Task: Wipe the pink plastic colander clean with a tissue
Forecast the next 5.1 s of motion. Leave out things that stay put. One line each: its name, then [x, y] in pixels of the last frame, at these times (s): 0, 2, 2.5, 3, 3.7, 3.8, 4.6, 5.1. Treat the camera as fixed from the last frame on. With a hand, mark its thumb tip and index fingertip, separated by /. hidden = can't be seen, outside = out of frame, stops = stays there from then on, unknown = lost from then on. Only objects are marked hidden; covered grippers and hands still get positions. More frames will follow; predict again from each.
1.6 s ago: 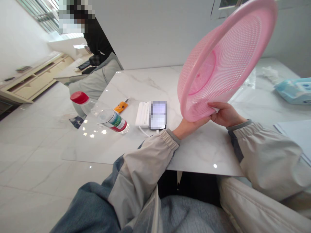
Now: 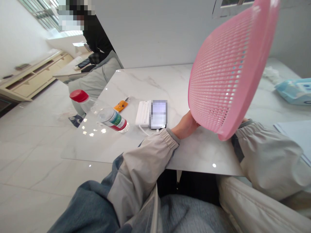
pink plastic colander: [231, 70] [220, 64] [237, 53] [232, 52] [234, 52] [236, 52] [229, 68] [223, 66]
left hand: [205, 105]/[210, 106] [201, 103]/[206, 108] [201, 104]/[204, 110] [205, 108]/[206, 111] [204, 109]/[207, 112] [204, 109]/[207, 112] [188, 98]/[192, 109] [197, 103]/[199, 118]

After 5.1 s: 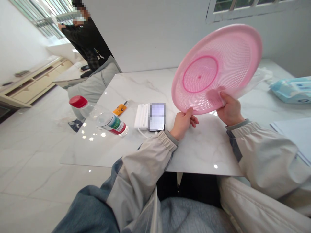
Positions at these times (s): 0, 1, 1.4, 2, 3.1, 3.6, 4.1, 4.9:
pink plastic colander: [217, 69] [217, 71] [222, 70] [221, 69] [226, 59] [221, 69] [219, 72] [216, 71]
left hand: [194, 105]/[196, 120] [186, 102]/[185, 98] [187, 104]/[188, 99] [191, 106]/[190, 100] [198, 106]/[202, 102] [185, 101]/[184, 94] [180, 99]/[181, 92] [182, 101]/[183, 95]
right hand: [218, 93]/[224, 90] [216, 98]/[224, 89] [217, 98]/[225, 92] [218, 97]/[222, 89] [212, 96]/[218, 90] [215, 95]/[221, 89] stops

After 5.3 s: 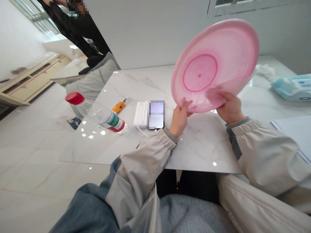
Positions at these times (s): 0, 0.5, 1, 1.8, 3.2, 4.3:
pink plastic colander: [215, 66] [216, 62] [223, 61] [227, 61] [214, 62] [227, 61]
left hand: [187, 99]/[188, 97] [198, 103]/[205, 112] [201, 104]/[204, 116] [200, 102]/[201, 116] [214, 120]/[211, 126] [191, 104]/[195, 111]
right hand: [217, 93]/[224, 87] [216, 93]/[220, 87] [220, 92]/[225, 86] [225, 91]/[232, 85] [211, 101]/[210, 93] [223, 95]/[229, 86]

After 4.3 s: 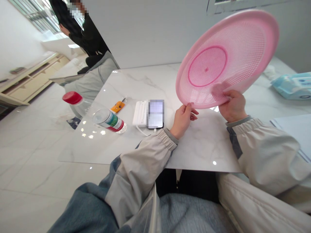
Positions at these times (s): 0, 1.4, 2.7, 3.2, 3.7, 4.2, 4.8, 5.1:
pink plastic colander: [226, 59] [234, 52] [230, 47] [236, 54] [223, 59] [225, 56] [221, 52] [224, 52]
left hand: [190, 103]/[194, 110] [195, 103]/[198, 111] [199, 102]/[202, 115] [199, 102]/[200, 114] [193, 99]/[194, 115] [198, 103]/[199, 113] [196, 103]/[194, 102] [197, 103]/[196, 102]
right hand: [222, 94]/[228, 84] [214, 93]/[215, 85] [213, 89]/[209, 87] [213, 89]/[210, 87] [215, 89]/[215, 86] [208, 93]/[204, 92] [205, 95]/[198, 96] [205, 95]/[197, 97]

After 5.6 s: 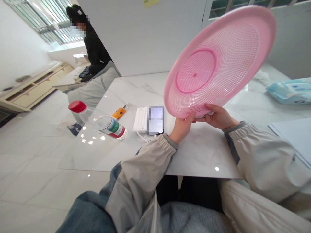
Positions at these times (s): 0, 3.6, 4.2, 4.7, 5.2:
pink plastic colander: [219, 62] hidden [208, 68] [212, 65] [210, 68]
white tissue: hidden [214, 135] [215, 129] [212, 120] [219, 127]
left hand: [195, 111]/[195, 110] [215, 135]/[215, 132] [214, 129]/[206, 135] [207, 121]/[211, 124] [211, 128]/[214, 132]

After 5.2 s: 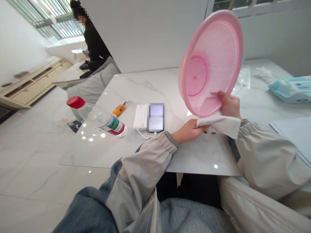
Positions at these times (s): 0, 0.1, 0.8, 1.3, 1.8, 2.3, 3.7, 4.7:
pink plastic colander: [211, 64] [212, 64] [224, 59] [214, 65] [205, 72] [199, 78] [225, 59] [208, 72]
white tissue: [219, 125] [220, 124] [210, 114] [213, 118] [214, 122] [221, 131] [207, 114] [208, 115]
left hand: [211, 126]/[215, 130] [211, 126]/[215, 130] [205, 118]/[209, 114] [207, 120]/[212, 112] [211, 127]/[226, 121] [218, 135]/[234, 123] [205, 114]/[209, 114] [204, 113]/[201, 123]
right hand: [218, 91]/[216, 94] [218, 92]/[216, 95] [226, 91]/[225, 94] unknown

